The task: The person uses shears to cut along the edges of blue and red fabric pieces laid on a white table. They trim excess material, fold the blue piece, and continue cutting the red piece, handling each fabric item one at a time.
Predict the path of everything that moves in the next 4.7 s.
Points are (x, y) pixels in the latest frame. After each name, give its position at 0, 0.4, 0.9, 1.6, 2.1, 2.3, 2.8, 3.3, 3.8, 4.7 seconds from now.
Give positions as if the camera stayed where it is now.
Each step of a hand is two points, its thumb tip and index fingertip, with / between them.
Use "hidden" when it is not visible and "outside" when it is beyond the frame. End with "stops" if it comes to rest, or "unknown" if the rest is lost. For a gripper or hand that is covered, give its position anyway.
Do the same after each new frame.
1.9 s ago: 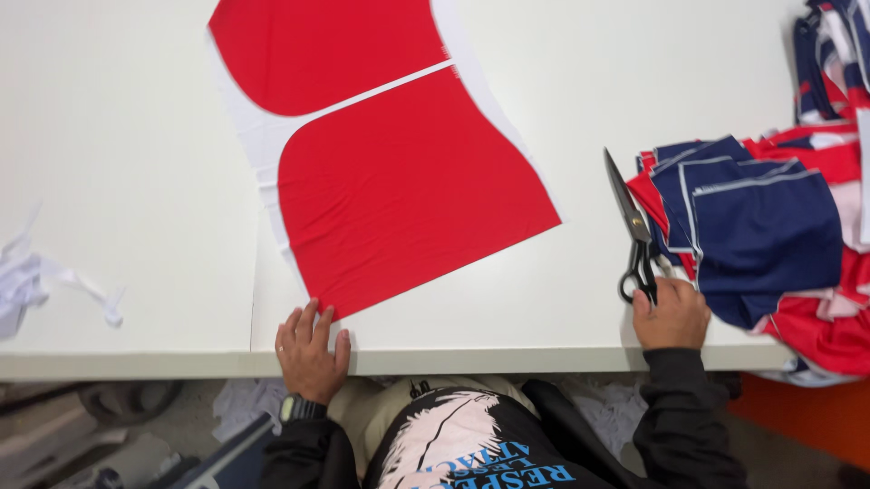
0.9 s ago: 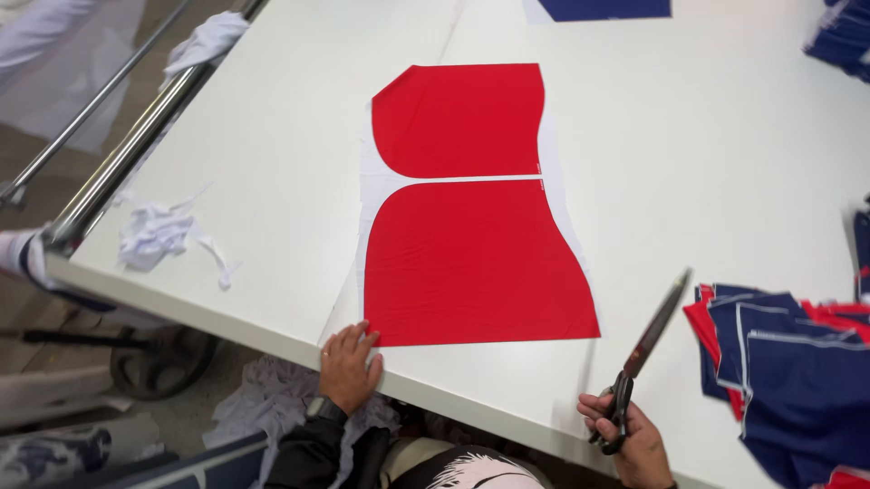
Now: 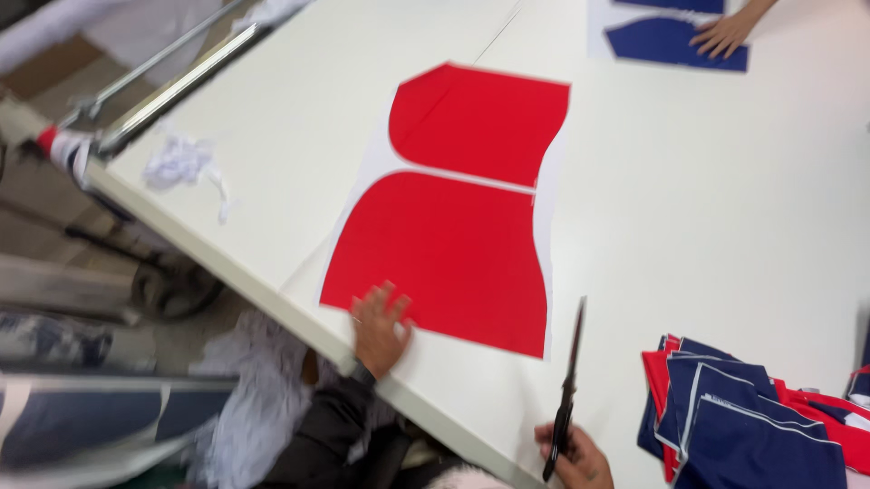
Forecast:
black-handled metal shears: (568, 391) (544, 413) (556, 471) outside (561, 454) (560, 447) (556, 442) stops
left hand: (411, 323)/(405, 297) (496, 378)/(506, 345) (500, 377)/(509, 343) (520, 377)/(527, 346) (534, 340)/(535, 312) stops
right hand: (542, 446)/(545, 430) (520, 457)/(531, 450) outside outside outside outside (547, 488)/outside stops

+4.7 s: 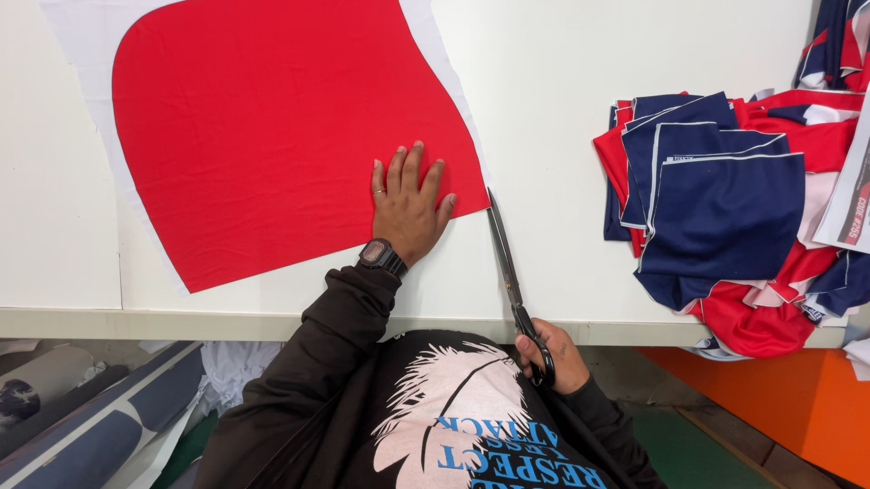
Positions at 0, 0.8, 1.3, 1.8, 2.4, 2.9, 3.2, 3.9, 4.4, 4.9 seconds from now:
black-handled metal shears: (513, 289) (514, 292) (510, 280) (507, 277) (505, 276) (503, 269) (501, 268) (500, 259) (502, 250) (499, 247)
right hand: (517, 335)/(519, 344) (516, 335)/(518, 347) (510, 325)/(517, 340) (506, 321)/(513, 336) (504, 320)/(511, 337) (502, 315)/(509, 331) (499, 312)/(505, 329) (497, 302)/(505, 320) (502, 297)/(509, 314) (497, 293)/(507, 312)

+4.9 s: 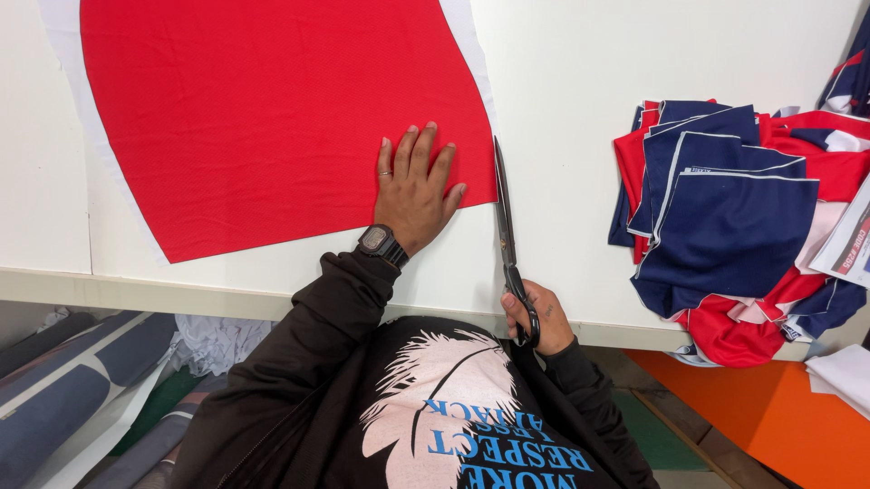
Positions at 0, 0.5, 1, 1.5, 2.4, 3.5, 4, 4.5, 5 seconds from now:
black-handled metal shears: (507, 244) (507, 236) (507, 233) (514, 224) (524, 220) (518, 206) (519, 195) (518, 194) (514, 189)
left hand: (461, 187)/(449, 146) (461, 187)/(448, 145) (460, 189)/(448, 147) (459, 188)/(449, 151) (463, 190)/(451, 153) (461, 187)/(448, 149) (463, 187)/(449, 148) (463, 187)/(449, 149) (479, 158)/(446, 108)
right hand: (502, 292)/(508, 310) (506, 285)/(508, 302) (508, 282)/(508, 299) (522, 269)/(521, 288) (532, 266)/(533, 285) (527, 253)/(531, 272) (530, 245)/(531, 263) (529, 241)/(532, 260) (532, 237)/(530, 256)

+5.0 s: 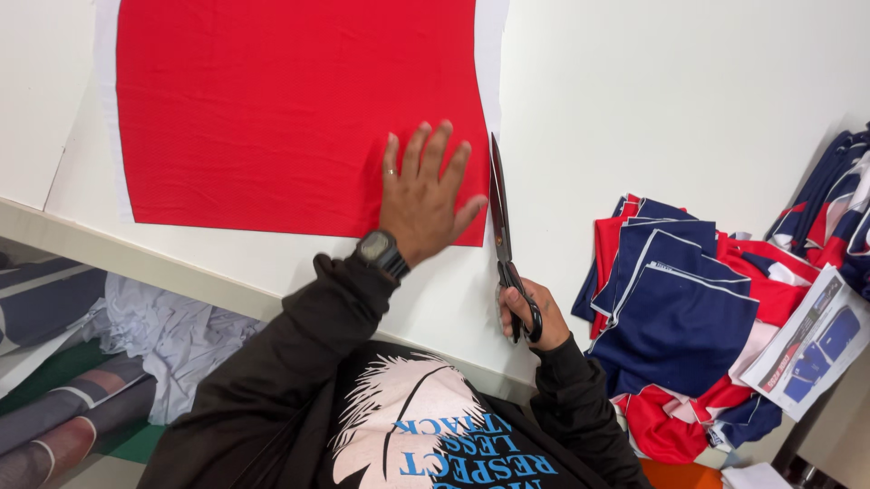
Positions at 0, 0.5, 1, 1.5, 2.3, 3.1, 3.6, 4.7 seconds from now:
black-handled metal shears: (502, 240) (505, 238) (507, 227) (508, 224) (508, 217) (506, 207) (504, 197) (497, 186)
left hand: (477, 204)/(458, 150) (461, 192)/(441, 138) (462, 192)/(441, 137) (464, 193)/(443, 137) (467, 197)/(446, 143) stops
right hand: (511, 290)/(503, 308) (512, 284)/(506, 303) (517, 274)/(510, 294) (514, 269)/(512, 288) (515, 262)/(513, 282) (509, 250)/(507, 273) (508, 242)/(504, 266) (495, 227)/(498, 256)

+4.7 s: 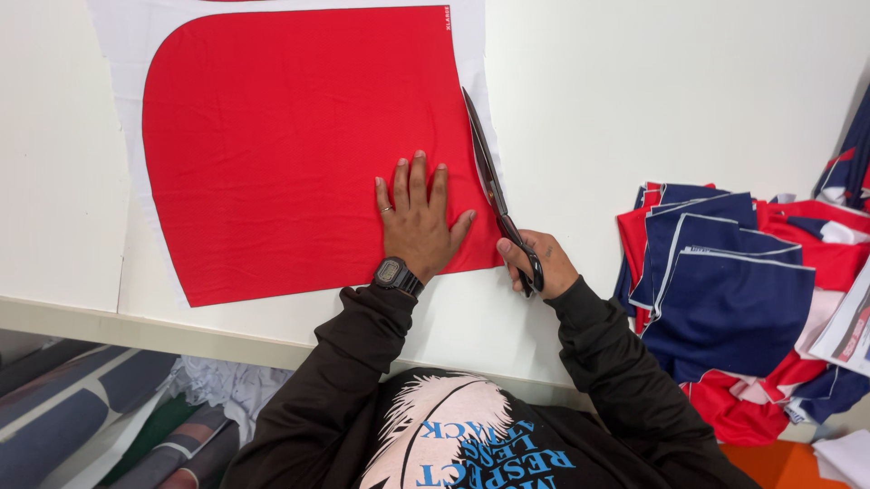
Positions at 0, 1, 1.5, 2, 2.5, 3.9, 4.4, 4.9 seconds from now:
black-handled metal shears: (495, 196) (500, 195) (495, 184) (491, 182) (489, 175) (481, 161) (477, 151) (478, 143)
left hand: (470, 212)/(439, 165) (427, 127)/(400, 88) stops
right hand: (499, 237)/(510, 263) (497, 235)/(508, 262) (496, 222)/(504, 254) (492, 218)/(500, 251) (487, 212)/(496, 243) (476, 194)/(482, 226) (476, 182)/(480, 217) (475, 174)/(479, 210)

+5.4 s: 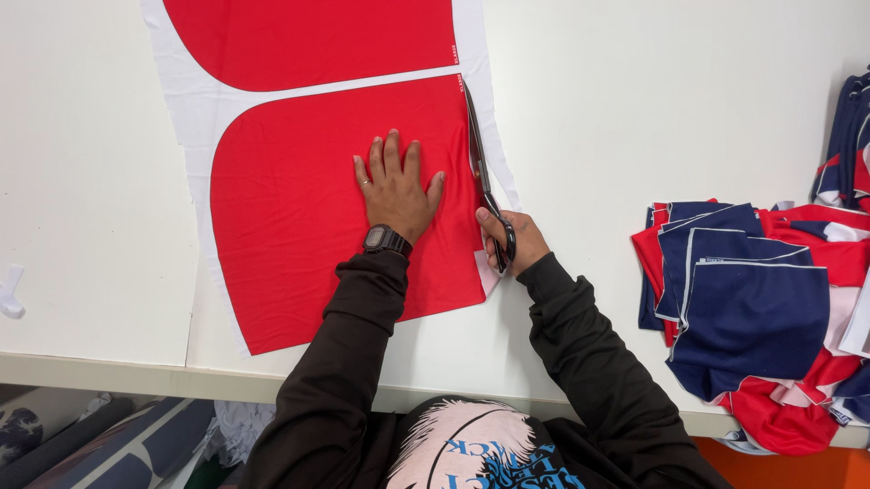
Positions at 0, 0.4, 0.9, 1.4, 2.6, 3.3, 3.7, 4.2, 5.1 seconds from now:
black-handled metal shears: (483, 177) (482, 171) (482, 169) (479, 164) (480, 153) (479, 150) (476, 147) (475, 140) (471, 130)
right hand: (480, 207)/(489, 238) (480, 198)/(486, 232) (480, 195)/(485, 229) (473, 191)/(483, 223) (480, 176)/(486, 210) (477, 171)/(484, 205) (471, 170)/(481, 201) (474, 159)/(480, 193) (468, 148)/(473, 182)

